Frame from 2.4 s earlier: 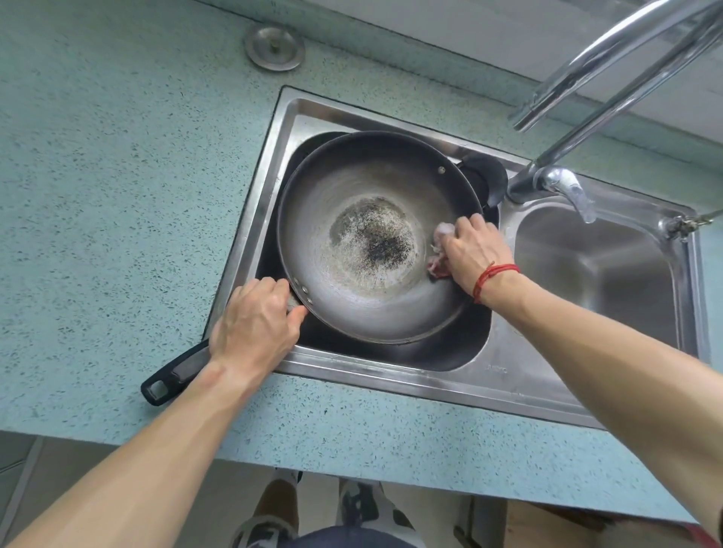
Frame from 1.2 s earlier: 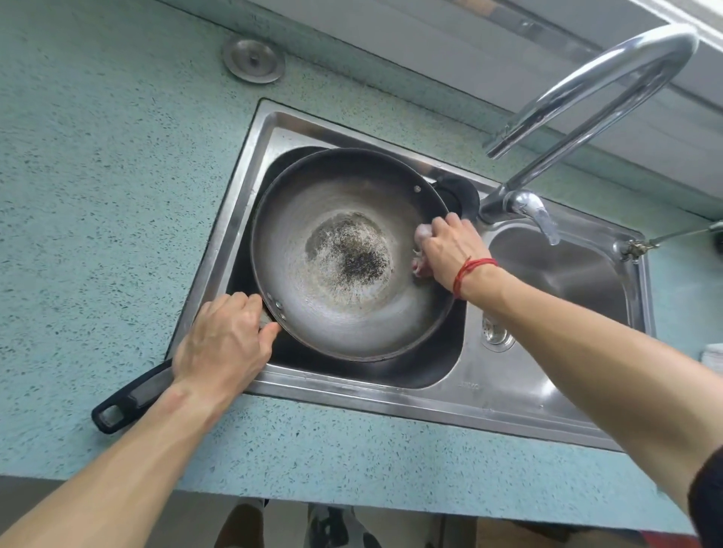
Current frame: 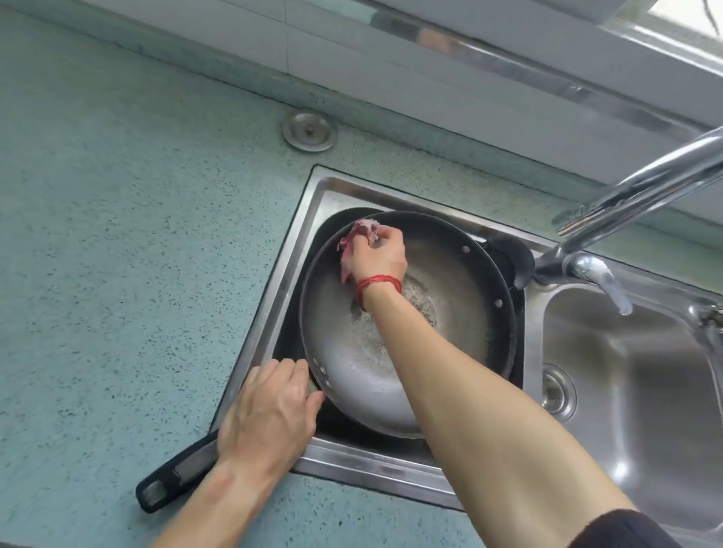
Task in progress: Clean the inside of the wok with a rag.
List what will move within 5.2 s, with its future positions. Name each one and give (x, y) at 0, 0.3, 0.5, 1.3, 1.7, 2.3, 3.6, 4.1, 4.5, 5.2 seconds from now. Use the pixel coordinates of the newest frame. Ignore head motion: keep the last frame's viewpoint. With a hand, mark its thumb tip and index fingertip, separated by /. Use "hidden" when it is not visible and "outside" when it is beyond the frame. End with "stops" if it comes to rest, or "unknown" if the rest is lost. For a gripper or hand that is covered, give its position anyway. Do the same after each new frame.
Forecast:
pink checked rag: (356, 244) (327, 268) (356, 240) (389, 378) (359, 267) (446, 270) (353, 272) (449, 344) (341, 342) (389, 345)
right hand: (365, 225)/(373, 230) (338, 280)/(328, 268) (363, 255)/(364, 246) (397, 389)/(390, 373) (375, 272)/(377, 272) (460, 275)/(465, 266) (369, 271)/(375, 272) (464, 351)/(459, 337) (357, 340)/(354, 340) (401, 352)/(404, 356)

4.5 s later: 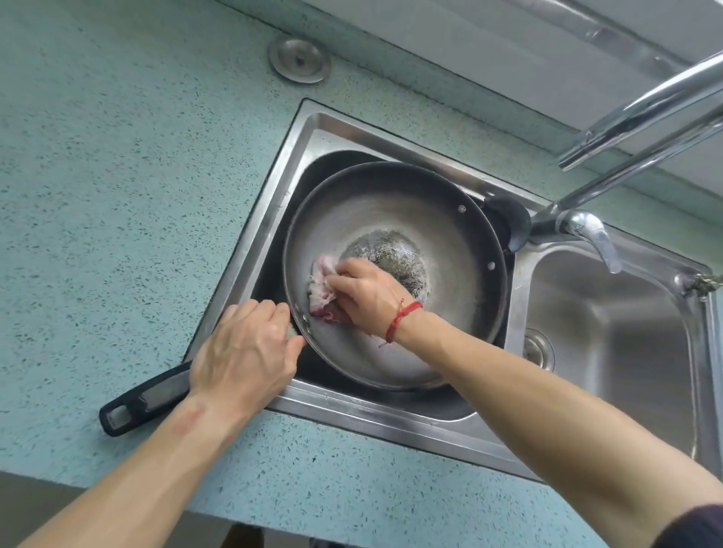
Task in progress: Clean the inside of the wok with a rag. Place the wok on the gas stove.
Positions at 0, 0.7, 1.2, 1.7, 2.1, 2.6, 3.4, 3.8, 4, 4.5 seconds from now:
pink checked rag: (324, 289) (374, 296) (418, 306) (312, 224) (299, 254) (391, 214) (350, 335) (382, 307) (417, 282) (553, 210)
left hand: (292, 339)/(278, 338) (294, 338)/(278, 336) (293, 339)/(278, 340) (294, 339)/(279, 336) (294, 344)/(280, 336) (291, 338)/(280, 326) (292, 339)/(279, 326) (309, 330)/(291, 279) (382, 277)/(391, 241) (585, 164)/(596, 126)
right hand: (341, 287)/(339, 289) (385, 303)/(389, 307) (430, 305)/(429, 310) (308, 217)/(317, 230) (288, 249)/(299, 253) (399, 216)/(411, 191) (355, 329)/(367, 330) (396, 305)/(370, 298) (439, 263)/(405, 262) (580, 149)/(553, 184)

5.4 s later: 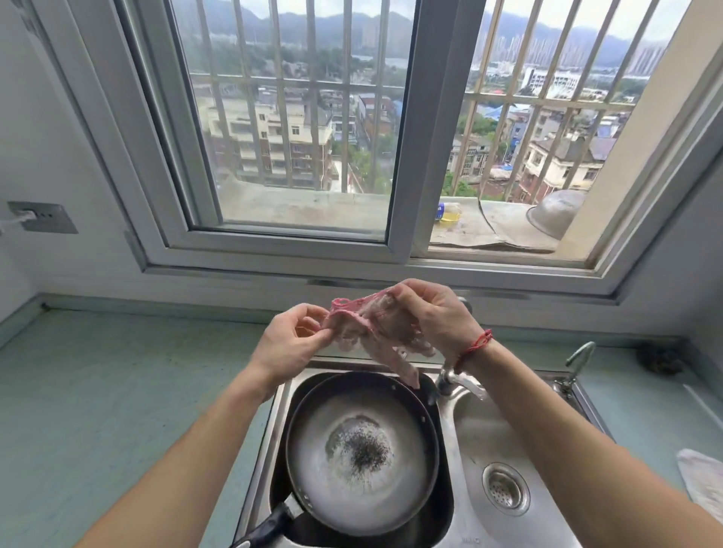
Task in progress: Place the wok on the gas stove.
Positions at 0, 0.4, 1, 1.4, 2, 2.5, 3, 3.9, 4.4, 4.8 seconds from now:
pink checked rag: (376, 329) (367, 318) (368, 340) (365, 335) (359, 330) (351, 324) (352, 316) (375, 356) (338, 378) (324, 383)
left hand: (338, 330)/(329, 328) (346, 303)/(359, 331) (308, 304)/(296, 291) (318, 339)/(316, 301) (310, 305)/(317, 317) (308, 299)/(336, 293) (329, 323)/(330, 319) (362, 339)/(357, 339) (325, 393)/(327, 366) (305, 378)/(314, 361)
right hand: (393, 287)/(386, 306) (394, 273)/(392, 287) (429, 292)/(426, 274) (418, 334)/(410, 304) (407, 299)/(408, 307) (396, 288)/(388, 288) (377, 290)/(355, 301) (389, 345)/(384, 336) (344, 359)/(342, 358) (335, 384)/(330, 369)

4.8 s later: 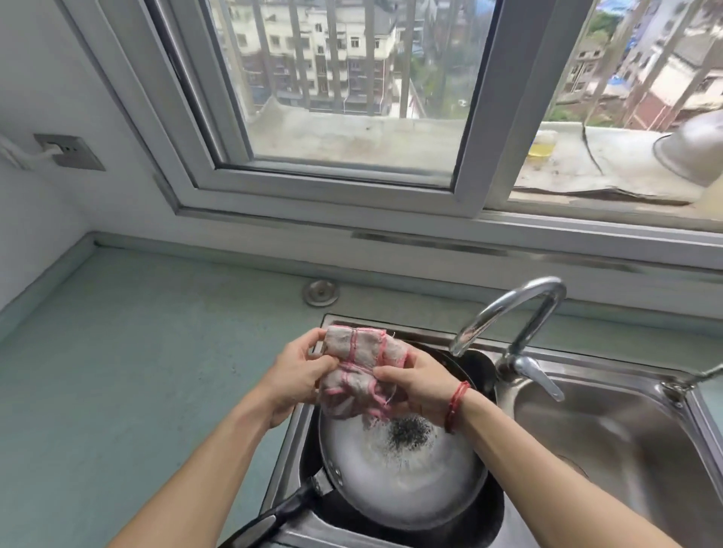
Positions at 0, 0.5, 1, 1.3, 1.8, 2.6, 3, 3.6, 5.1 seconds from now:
dark metal wok with black handle: (406, 434) (406, 434) (406, 434) (406, 434) (406, 434) (405, 431) (408, 434) (336, 450) hidden
pink checked rag: (359, 371) (364, 335) (368, 301) (371, 303) (371, 303) (371, 303) (371, 303) (371, 303) hidden
left hand: (336, 365)/(348, 344) (347, 331)/(350, 317) (338, 299)/(334, 294) (333, 323)/(329, 317) (313, 440)/(308, 431) (266, 534)/(270, 518) outside outside unknown
right hand: (372, 375)/(367, 354) (371, 333)/(373, 333) (383, 303)/(393, 300) (392, 317)/(399, 313) (381, 403)/(382, 400) (362, 475)/(359, 470) (362, 495)/(358, 496) outside unknown

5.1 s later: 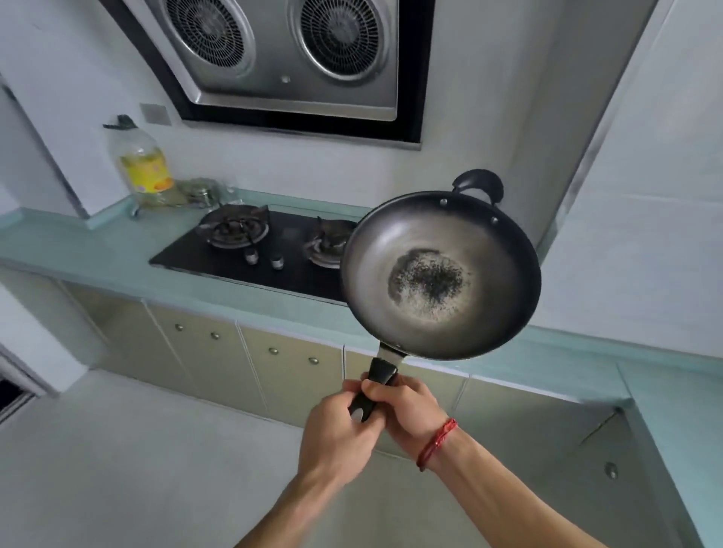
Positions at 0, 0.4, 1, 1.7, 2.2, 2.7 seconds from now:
dark metal wok with black handle: (439, 277) (381, 226) (326, 200) (329, 204) stops
left hand: (383, 402)/(375, 417) (349, 316)/(349, 325) (300, 260)/(301, 265) (312, 244)/(313, 248) (321, 246)/(323, 250) (320, 245)/(321, 250)
right hand: (362, 391)/(358, 384) (336, 317)/(331, 313) (292, 260)/(288, 255) (307, 245)/(303, 243) (316, 248)/(313, 248) (314, 247)/(310, 246)

